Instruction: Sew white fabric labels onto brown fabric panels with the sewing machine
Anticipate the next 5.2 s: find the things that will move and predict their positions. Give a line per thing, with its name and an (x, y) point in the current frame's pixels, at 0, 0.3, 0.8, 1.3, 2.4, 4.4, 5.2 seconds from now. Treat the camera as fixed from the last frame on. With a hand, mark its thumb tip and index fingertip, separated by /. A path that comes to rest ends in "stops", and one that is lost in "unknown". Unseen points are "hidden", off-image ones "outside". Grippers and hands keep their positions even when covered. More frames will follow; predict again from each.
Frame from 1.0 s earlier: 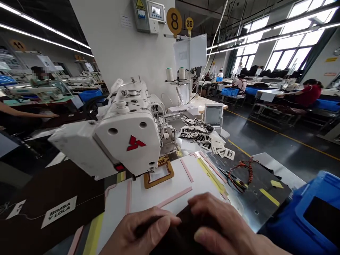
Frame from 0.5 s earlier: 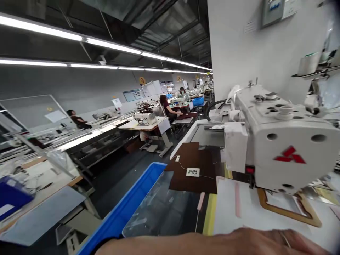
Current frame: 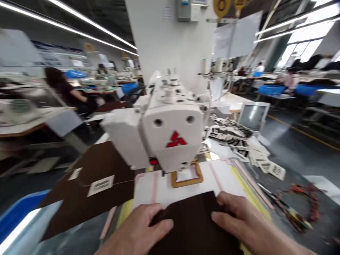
brown fabric panel: (190, 228) (196, 216) (201, 205) (200, 204) (189, 192) (190, 186) (189, 185)
left hand: (177, 219)/(169, 231) (172, 189)/(161, 197) unknown
right hand: (215, 215)/(225, 221) (218, 191)/(229, 199) (214, 166)/(220, 171) (214, 163)/(218, 168) (212, 192)/(205, 174) (225, 219)/(221, 200) (225, 219)/(217, 199)

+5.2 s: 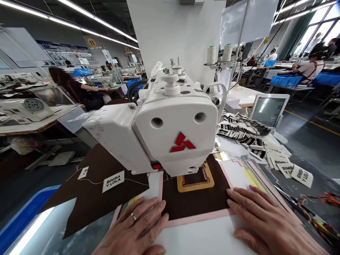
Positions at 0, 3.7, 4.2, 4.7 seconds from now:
brown fabric panel: (194, 190) (201, 179) (201, 179) (197, 196)
white BIMBA Y LOLA label: hidden (310, 157) (209, 196) (199, 174)
right hand: (236, 230)/(225, 206) (296, 155)/(297, 161) (215, 207)/(225, 204) (202, 175)/(207, 176)

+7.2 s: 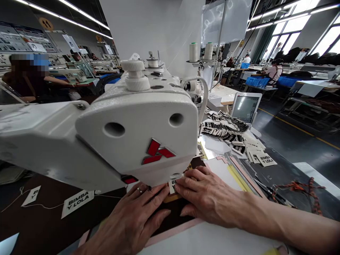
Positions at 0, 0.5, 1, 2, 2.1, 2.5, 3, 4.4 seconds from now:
brown fabric panel: (174, 205) (177, 204) (178, 205) (177, 205) (177, 205) (177, 205) (177, 206) (172, 193)
left hand: (163, 210)/(170, 188) (168, 210)/(174, 187) (166, 210)/(173, 187) (165, 212)/(170, 188) (166, 211)/(169, 187) (164, 212)/(166, 189) (164, 211)/(167, 190) (161, 193)/(164, 190)
right hand: (179, 215)/(177, 195) (185, 210)/(179, 191) (185, 213)/(178, 192) (184, 212)/(177, 193) (183, 211)/(178, 193) (184, 208)/(178, 195) (183, 208)/(179, 194) (182, 191)/(177, 183)

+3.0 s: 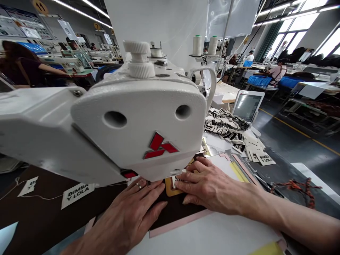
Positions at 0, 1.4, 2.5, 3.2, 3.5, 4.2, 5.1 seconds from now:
brown fabric panel: (175, 200) (170, 188) (163, 205) (174, 200) (170, 204) (169, 206) (176, 199)
white BIMBA Y LOLA label: (177, 182) hidden (163, 185) (167, 184) (170, 181) (171, 180) (164, 184)
left hand: (162, 206)/(165, 185) (159, 188)/(162, 185) (137, 214)/(145, 193) (161, 202)/(168, 183) (163, 203)/(172, 183) (163, 202)/(172, 181) (163, 203)/(174, 184)
right hand: (182, 203)/(178, 189) (181, 186)/(176, 179) (186, 206)/(175, 195) (193, 225)/(187, 220) (178, 229)/(174, 203) (176, 225)/(170, 197) (195, 220)/(189, 210)

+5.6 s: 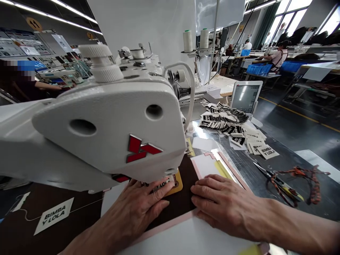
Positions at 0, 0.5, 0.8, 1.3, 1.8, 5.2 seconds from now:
brown fabric panel: (178, 197) (177, 183) (179, 183) (174, 187) (176, 190) (65, 206)
white BIMBA Y LOLA label: (162, 185) (164, 181) (164, 179) (166, 175) (75, 189) (75, 189)
left hand: (163, 200)/(172, 183) (160, 192)/(168, 174) (161, 194)/(169, 174) (152, 202)/(160, 178) (151, 216)/(151, 192) unknown
right hand: (199, 214)/(193, 207) (198, 208)/(193, 200) (199, 207)/(195, 201) (201, 206)/(196, 201) (202, 206)/(207, 203) (198, 204)/(196, 205)

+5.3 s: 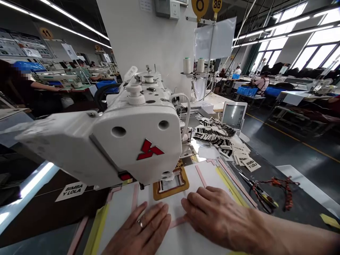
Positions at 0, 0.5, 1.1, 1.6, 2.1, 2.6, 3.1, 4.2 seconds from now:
left hand: outside/(172, 218) outside/(169, 206) (167, 250)/(170, 205) (169, 240)/(167, 204) (162, 240)/(168, 204) (151, 231)/(156, 203) (157, 236)/(163, 198) (156, 234)/(163, 197)
right hand: (185, 217)/(182, 208) (178, 250)/(176, 198) outside/(168, 200) outside/(171, 187) (188, 245)/(185, 206) (198, 197)/(195, 197) (190, 249)/(179, 195) (187, 238)/(180, 196)

